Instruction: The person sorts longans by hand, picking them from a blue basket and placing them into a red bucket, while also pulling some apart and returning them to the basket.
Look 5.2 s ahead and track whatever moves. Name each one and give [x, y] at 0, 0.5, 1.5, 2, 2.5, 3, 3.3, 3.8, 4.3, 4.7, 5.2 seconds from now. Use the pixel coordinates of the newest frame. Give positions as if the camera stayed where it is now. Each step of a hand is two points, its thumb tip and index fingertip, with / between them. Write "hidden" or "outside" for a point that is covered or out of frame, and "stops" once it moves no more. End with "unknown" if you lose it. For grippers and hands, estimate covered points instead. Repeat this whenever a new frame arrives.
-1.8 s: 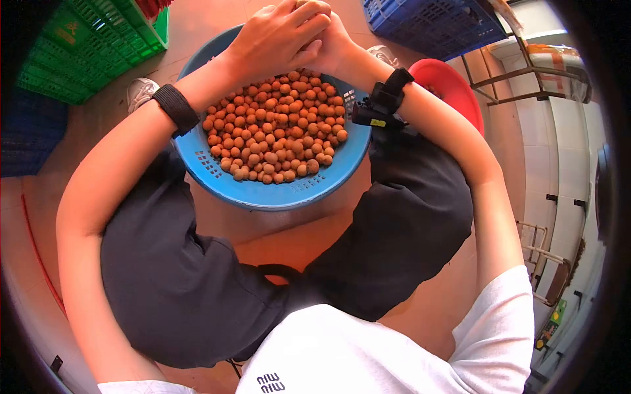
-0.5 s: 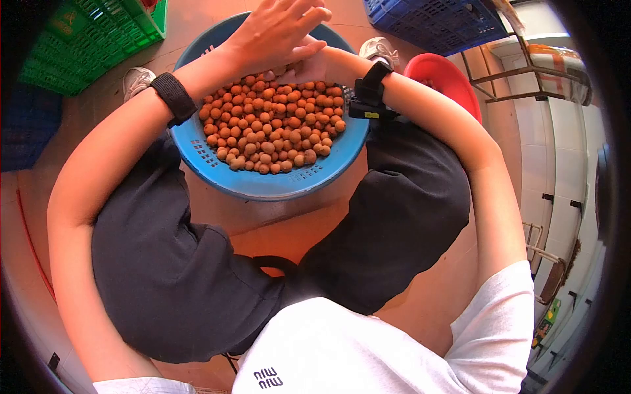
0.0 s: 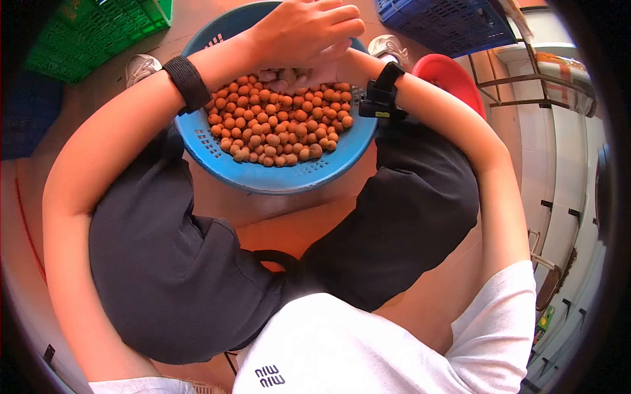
handful of brown longans: [283, 76] [340, 28] hidden hidden hidden hidden hidden hidden hidden hidden hidden
left hand: [345, 44]/[354, 31] outside [257, 78]/[244, 68] [259, 72]/[250, 64] [258, 69]/[250, 65] [279, 48]/[274, 60] [289, 37]/[287, 54] [205, 9]/[187, 23] [101, 130]/[94, 135] [259, 40]/[237, 45] [272, 91]/[264, 89]
right hand: [281, 72]/[273, 75] [335, 15]/[326, 27] [317, 47]/[320, 47] [307, 70]/[310, 54] [317, 55]/[312, 51] [284, 43]/[283, 28] [281, 32]/[280, 18] [306, 52]/[303, 40] [312, 79]/[303, 56] [308, 83]/[309, 63] [304, 93]/[318, 91]

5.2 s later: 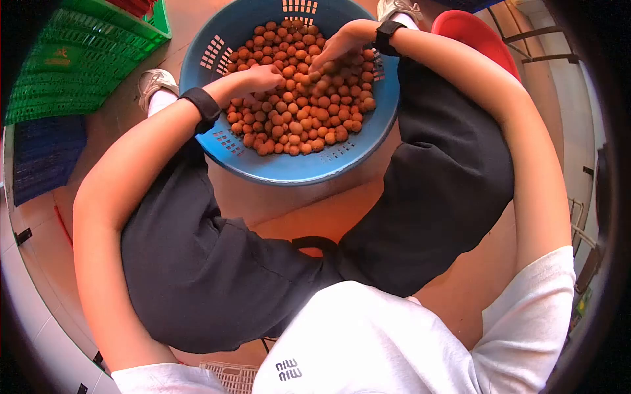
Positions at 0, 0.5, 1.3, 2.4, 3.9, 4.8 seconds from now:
handful of brown longans: hidden [331, 110] [314, 95] [307, 81] [306, 34] [304, 44]
left hand: [283, 79]/[277, 78] [282, 72]/[276, 74] [281, 73]/[274, 75] [300, 68]/[310, 86] [287, 46]/[296, 46] [288, 75]/[291, 78]
right hand: [315, 76]/[333, 70] [301, 106]/[307, 108] [298, 97]/[293, 100] [281, 81]/[289, 91] [283, 25]/[275, 41] [280, 36]/[275, 53]

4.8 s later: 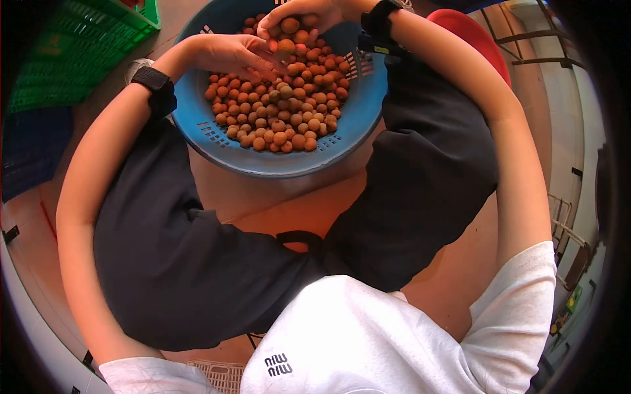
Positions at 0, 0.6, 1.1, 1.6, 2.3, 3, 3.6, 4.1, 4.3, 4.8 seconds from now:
handful of brown longans: [293, 33] [290, 39] [286, 37] outside hidden hidden hidden hidden hidden hidden
left hand: [275, 64]/[278, 68] [272, 53]/[271, 59] [201, 27]/[194, 34] [112, 60]/[106, 66] [231, 33]/[228, 33] [256, 55]/[251, 55] [285, 75]/[289, 76] [288, 88]/[281, 98] [291, 98]/[284, 108] [283, 128]/[284, 131]
right hand: [269, 25]/[263, 41] [268, 31]/[264, 46] [265, 31]/[262, 46] outside [408, 8]/[414, 10] [264, 94]/[272, 85] [257, 106]/[268, 102] [272, 123]/[280, 122] [278, 126]/[287, 126] [289, 132]/[297, 128]

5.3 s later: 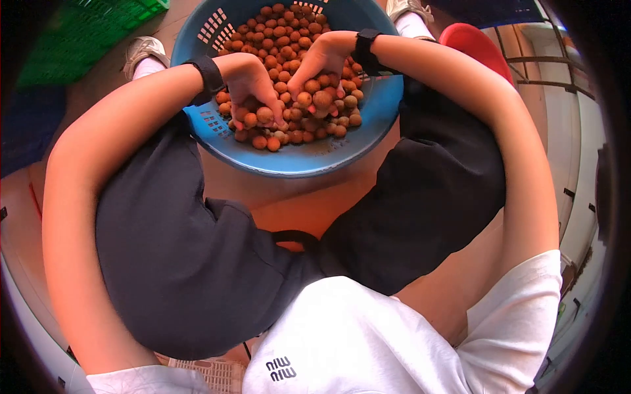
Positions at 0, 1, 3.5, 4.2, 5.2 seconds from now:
handful of brown longans: [318, 95] outside hidden hidden hidden
small handful of brown longans: [257, 115] [260, 91] hidden hidden hidden
left hand: [283, 126]/[270, 129] [295, 94]/[281, 101] outside [257, 36]/[245, 20] [277, 64]/[281, 51]
right hand: [293, 101]/[301, 105] outside outside [404, 2]/[407, 2] [275, 63]/[289, 57]

